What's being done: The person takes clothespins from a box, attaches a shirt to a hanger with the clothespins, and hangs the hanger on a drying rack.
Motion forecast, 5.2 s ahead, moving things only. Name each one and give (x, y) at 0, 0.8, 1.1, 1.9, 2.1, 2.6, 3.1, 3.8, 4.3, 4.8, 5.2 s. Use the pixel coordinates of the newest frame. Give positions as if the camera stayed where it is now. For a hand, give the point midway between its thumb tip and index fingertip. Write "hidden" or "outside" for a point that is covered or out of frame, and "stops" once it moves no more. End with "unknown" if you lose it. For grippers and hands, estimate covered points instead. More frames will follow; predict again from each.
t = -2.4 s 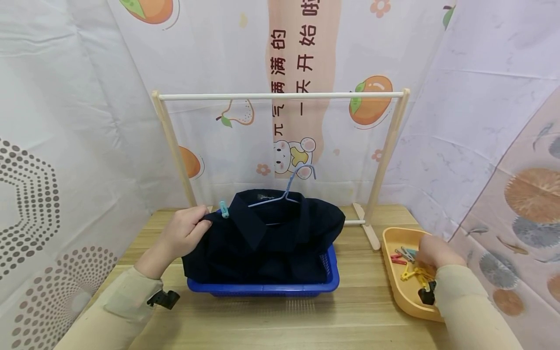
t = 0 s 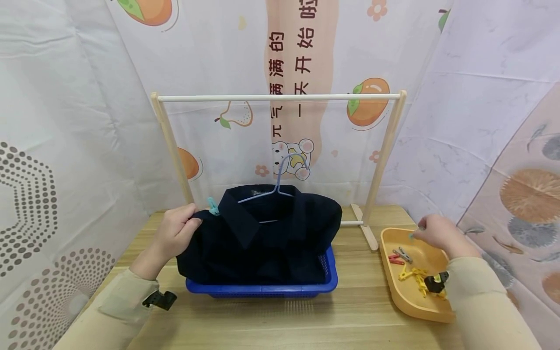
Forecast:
teal clothespin: (413, 235) (406, 216) (405, 211) (401, 203) (400, 202) (397, 201) (396, 201) (389, 202) (387, 200) (380, 199) (375, 198)
right hand: (420, 233) (411, 217) (408, 213) (404, 203) (404, 202) (404, 200) (403, 200) (397, 201) (393, 200) (387, 199) (382, 198)

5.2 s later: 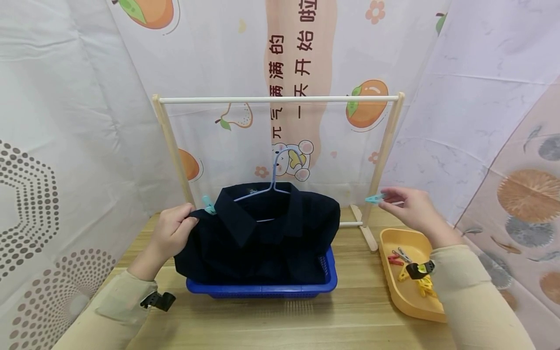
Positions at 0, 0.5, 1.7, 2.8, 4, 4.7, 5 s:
teal clothespin: (374, 198) (367, 198) (352, 200) (340, 196) (334, 188) (331, 193) (328, 193)
right hand: (381, 199) (374, 198) (358, 200) (346, 195) (341, 186) (336, 192) (333, 193)

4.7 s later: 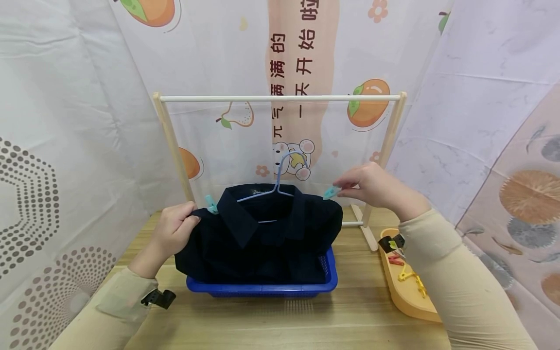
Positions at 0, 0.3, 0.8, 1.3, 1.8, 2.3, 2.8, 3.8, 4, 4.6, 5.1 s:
teal clothespin: (332, 193) (329, 193) (326, 194) (324, 196) (323, 194) (323, 194) (321, 196) stops
right hand: (337, 192) (333, 193) (330, 193) (328, 195) (327, 194) (327, 194) (324, 196) stops

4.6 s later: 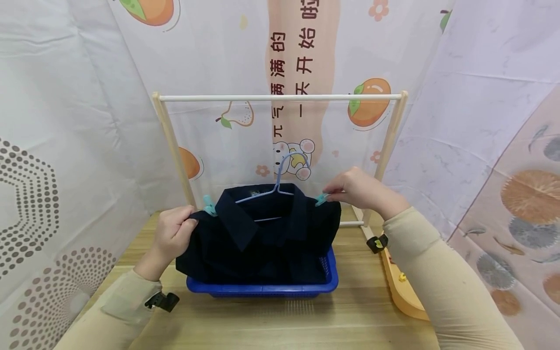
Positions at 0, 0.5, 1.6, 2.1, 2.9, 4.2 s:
blue wire hanger: (277, 189) (276, 188) (276, 187) (276, 187) (275, 185) (270, 179)
teal clothespin: (321, 199) (321, 199) (321, 198) (322, 196) (321, 193) (315, 188)
right hand: (324, 198) (324, 197) (322, 195) (323, 194) (326, 188) (352, 185)

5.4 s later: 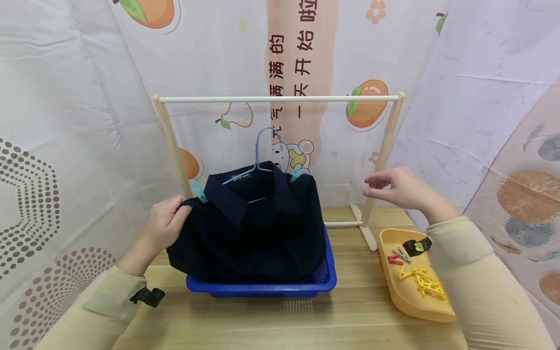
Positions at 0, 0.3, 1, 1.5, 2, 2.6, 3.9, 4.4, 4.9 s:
blue wire hanger: (256, 166) (254, 163) (250, 162) (246, 161) (244, 160) (243, 160) (237, 158) stops
teal clothespin: (198, 191) (197, 189) (193, 190) (189, 189) (187, 189) (186, 189) (180, 188) stops
teal clothespin: (297, 173) (294, 170) (290, 169) (286, 168) (284, 167) (283, 167) (278, 164) stops
left hand: (179, 212) (177, 211) (171, 212) (168, 211) (166, 211) (165, 212) (160, 211) stops
right hand: (366, 189) (367, 189) (360, 196) (354, 201) (350, 206) (347, 210) (334, 229) (329, 234) (327, 236)

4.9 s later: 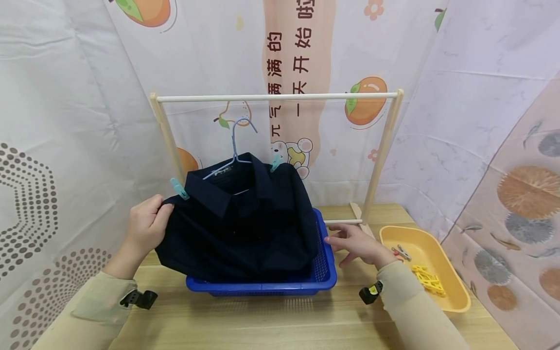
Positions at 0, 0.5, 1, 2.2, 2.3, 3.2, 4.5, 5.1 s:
blue plastic basket: (261, 266) (261, 266) (261, 266) (261, 266) (261, 266) (257, 268) (238, 272) (228, 274)
right hand: (327, 234) (326, 237) (324, 238) (323, 240) (323, 239) (318, 240) (302, 242) (293, 245)

